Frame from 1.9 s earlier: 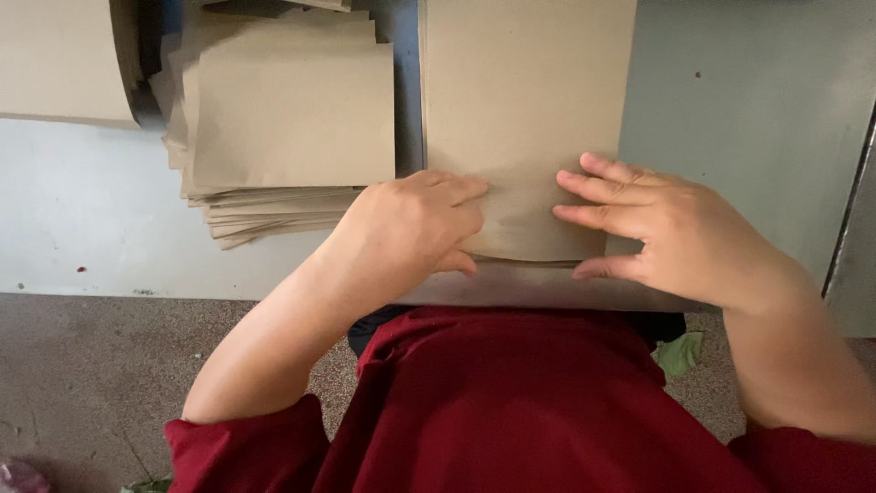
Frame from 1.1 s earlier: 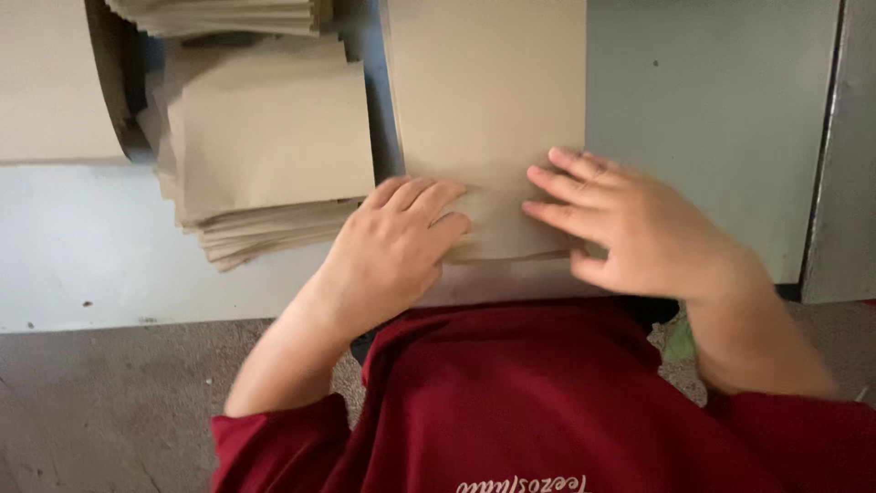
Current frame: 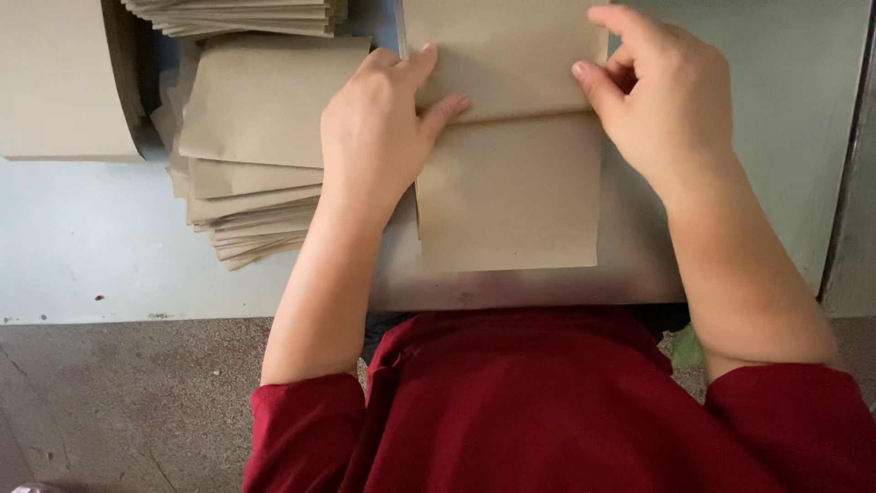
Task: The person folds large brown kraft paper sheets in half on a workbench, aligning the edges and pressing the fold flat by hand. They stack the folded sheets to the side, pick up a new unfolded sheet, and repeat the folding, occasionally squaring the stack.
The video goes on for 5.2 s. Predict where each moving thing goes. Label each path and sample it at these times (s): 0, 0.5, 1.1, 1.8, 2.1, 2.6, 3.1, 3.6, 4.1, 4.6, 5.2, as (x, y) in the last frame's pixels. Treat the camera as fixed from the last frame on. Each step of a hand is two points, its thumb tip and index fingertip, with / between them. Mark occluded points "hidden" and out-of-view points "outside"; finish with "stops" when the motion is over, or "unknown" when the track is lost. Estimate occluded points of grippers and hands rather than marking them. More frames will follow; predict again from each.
brown kraft paper sheet: (506, 55) (508, 61) (440, 84) (272, 121) (272, 121) (272, 121) (272, 121) (272, 121) hidden hidden hidden
brown kraft paper sheet: (509, 192) (509, 192) (509, 192) (510, 132) (512, 116) (512, 58) (505, 63) (506, 66) (294, 118) (273, 122) (273, 122)
brown kraft paper sheet: hidden hidden hidden hidden hidden (512, 195) (512, 195) (512, 195) (512, 195) (513, 133) (516, 59)
left hand: (458, 103)/(425, 53) (462, 120)/(431, 48) (361, 150)/(367, 131) (449, 261)/(467, 213) (430, 201)/(431, 176) (437, 72)/(434, 51) (478, 112)/(432, 51) (423, 122)/(433, 93) (239, 187)/(256, 185) (430, 265)/(443, 204) (440, 80)/(411, 18)
right hand: (582, 72)/(597, 27) (489, 174)/(495, 126) (533, 272)/(533, 231) (547, 257)/(542, 240) (613, 204)/(599, 173) (593, 36)/(622, 42) (578, 72)/(598, 43) (603, 174)/(635, 129) (543, 269)/(536, 228) (558, 250)/(556, 245) (596, 67)/outside

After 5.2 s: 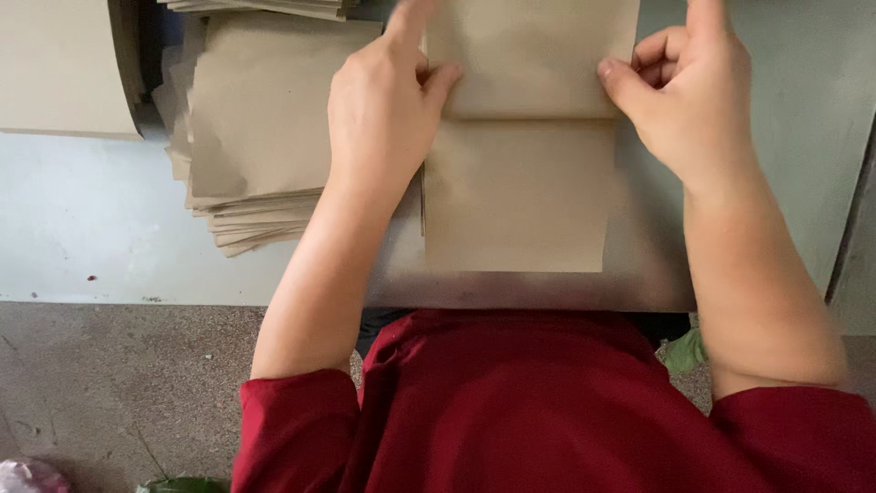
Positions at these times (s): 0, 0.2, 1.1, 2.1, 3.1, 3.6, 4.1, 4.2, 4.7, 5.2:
brown kraft paper sheet: (528, 55) (520, 58) (523, 57) (278, 106) (278, 106) (278, 106) (278, 106) (278, 106) hidden hidden
brown kraft paper sheet: (517, 194) (517, 194) (517, 194) (521, 128) (526, 48) (526, 46) (488, 64) (402, 111) (270, 96) (270, 96)
left hand: (450, 72)/(424, 6) (452, 65)/(439, 34) (456, 126)/(475, 96) (465, 264)/(469, 228) (427, 91)/(443, 39) (476, 112)/(452, 71) (420, 136)/(440, 101) (307, 159)/(330, 143) (405, 247)/(407, 222) (478, 275)/(478, 236)
right hand: (609, 68)/outside (599, 57)/(649, 11) (540, 271)/(551, 217) (558, 261)/(547, 230) (594, 51)/outside (505, 180)/(523, 116) (579, 156)/(590, 120) (551, 228)/(554, 183) (561, 265)/(547, 228) (565, 267)/(547, 225)

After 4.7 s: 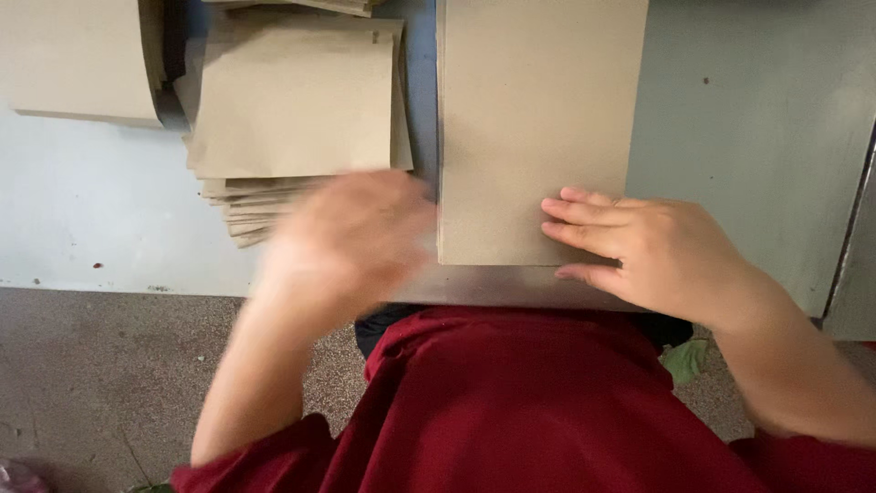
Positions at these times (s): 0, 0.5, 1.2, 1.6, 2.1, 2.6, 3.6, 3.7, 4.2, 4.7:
brown kraft paper sheet: (538, 126) (536, 123) (536, 119) (540, 57) (535, 55) (540, 56) (300, 89) stops
brown kraft paper sheet: hidden hidden hidden (520, 200) (520, 200) (520, 200) (520, 200) (520, 200) (529, 129) (543, 108)
left hand: (412, 245)/(415, 221) (483, 277)/(485, 237) (443, 212)/(485, 178) (470, 72)/outside (468, 57)/(454, 38) (474, 122)/(456, 46) (422, 252)/(426, 212) (477, 276)/(486, 249) (477, 260)/(476, 249) (459, 133)/(436, 77)
right hand: (565, 269)/(552, 232) (569, 271)/(552, 229) (600, 246)/(570, 196) (612, 85)/(658, 17) (602, 64)/outside (562, 190)/(594, 120) (550, 263)/(540, 226) (549, 268)/(540, 229) (562, 260)/(542, 230) (611, 158)/(624, 128)

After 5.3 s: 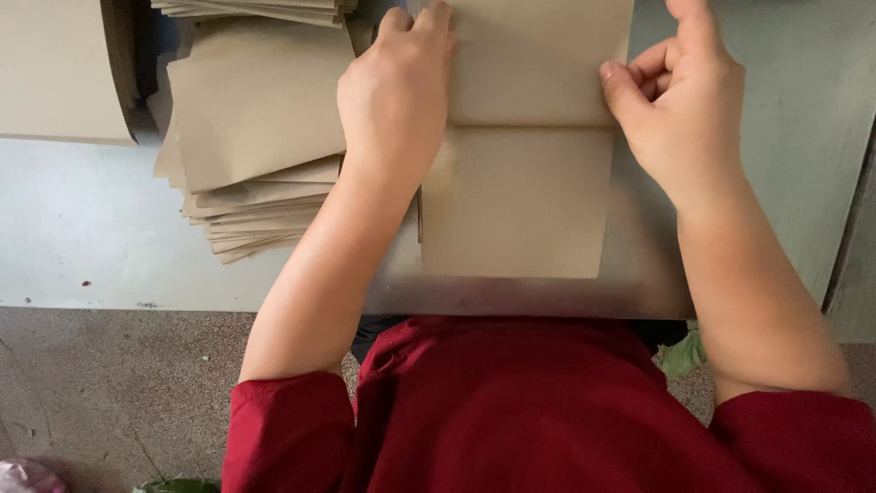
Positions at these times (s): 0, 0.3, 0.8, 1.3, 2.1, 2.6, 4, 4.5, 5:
brown kraft paper sheet: (527, 60) (529, 56) (523, 60) (278, 122) (269, 109) (269, 109) (269, 109) (269, 109) hidden
brown kraft paper sheet: (515, 203) (515, 203) (515, 203) (515, 203) (525, 132) (523, 133) (528, 58) (516, 63) (295, 148)
left hand: (453, 42)/(438, 13) (499, 112)/(436, 18) (471, 127)/(486, 97) (268, 194)/(276, 184) (466, 267)/(473, 251) (465, 268)/(466, 251) (495, 116)/(446, 23) (457, 116)/(470, 92) (255, 213)/(271, 174)
right hand: (610, 71)/outside (511, 172)/(529, 129) (532, 271)/(543, 217) (546, 260)/(529, 232) (556, 267)/(537, 238) (560, 266)/(539, 233) (521, 153)/(530, 108) (544, 253)/(569, 199) (541, 270)/(534, 237)

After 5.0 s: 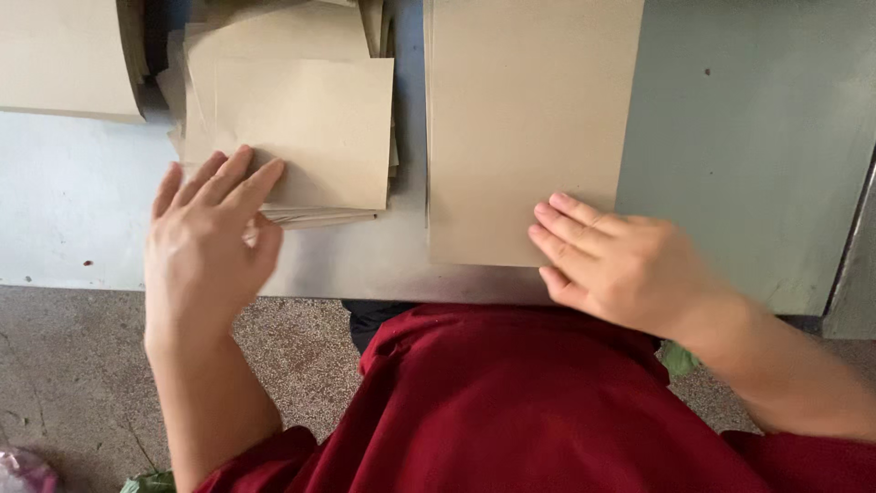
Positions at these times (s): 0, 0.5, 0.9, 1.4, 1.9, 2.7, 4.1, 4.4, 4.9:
brown kraft paper sheet: (301, 134) (284, 117) stops
left hand: (258, 199)/(276, 161) (474, 264)/(476, 235) (466, 277)/(468, 245) (465, 268)/(464, 237) (470, 263)/(476, 252) (469, 264)/(482, 240) (459, 263)/(464, 244) (455, 273)/(472, 233) (450, 249)/(457, 232)
right hand: (544, 263)/(538, 230) (557, 249)/(548, 233) (561, 268)/(550, 237) (569, 266)/(551, 235) (572, 269)/(546, 237) (573, 272)/(551, 234) (562, 270)/(547, 237) (569, 277)/(551, 234) (573, 260)/(546, 229)

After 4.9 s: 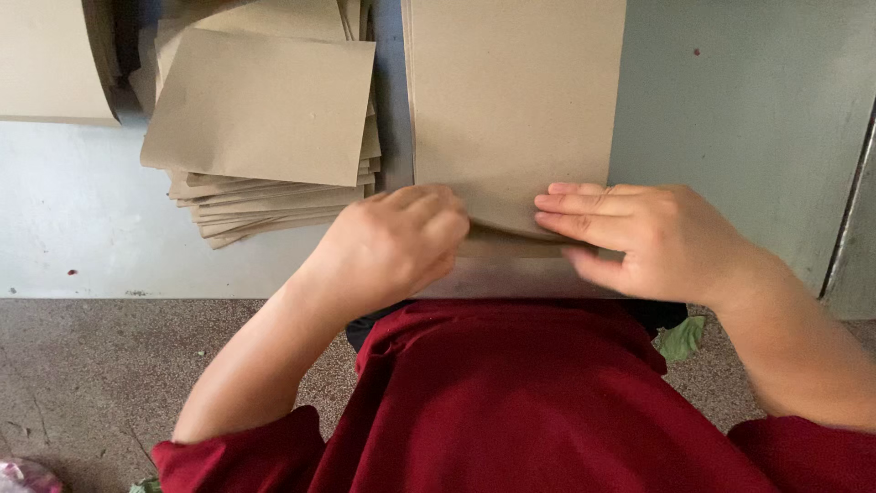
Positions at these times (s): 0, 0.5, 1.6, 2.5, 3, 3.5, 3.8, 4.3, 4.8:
brown kraft paper sheet: (515, 115) (514, 137) (509, 69) outside hidden hidden hidden hidden hidden
stack of folded kraft sheets: (264, 123) (264, 123) (264, 123) (264, 123) (272, 90) (247, 130) (268, 169) (255, 172) (593, 160)
left hand: (442, 243)/(448, 227) (439, 215)/(426, 153) (465, 147)/(442, 105) (196, 247)/(121, 222) (192, 190)/(210, 159) (259, 179)/(129, 163) (252, 217)/(183, 186) (233, 241)/(233, 190) (471, 245)/(302, 36)
right hand: (568, 250)/(539, 219) (581, 232)/(576, 210) (580, 128)/(593, 80) (553, 73)/(544, 64) (342, 180)/(311, 97) (308, 244)/(287, 158) (294, 127)/(332, 27) (284, 185)/(280, 154) (637, 116)/outside

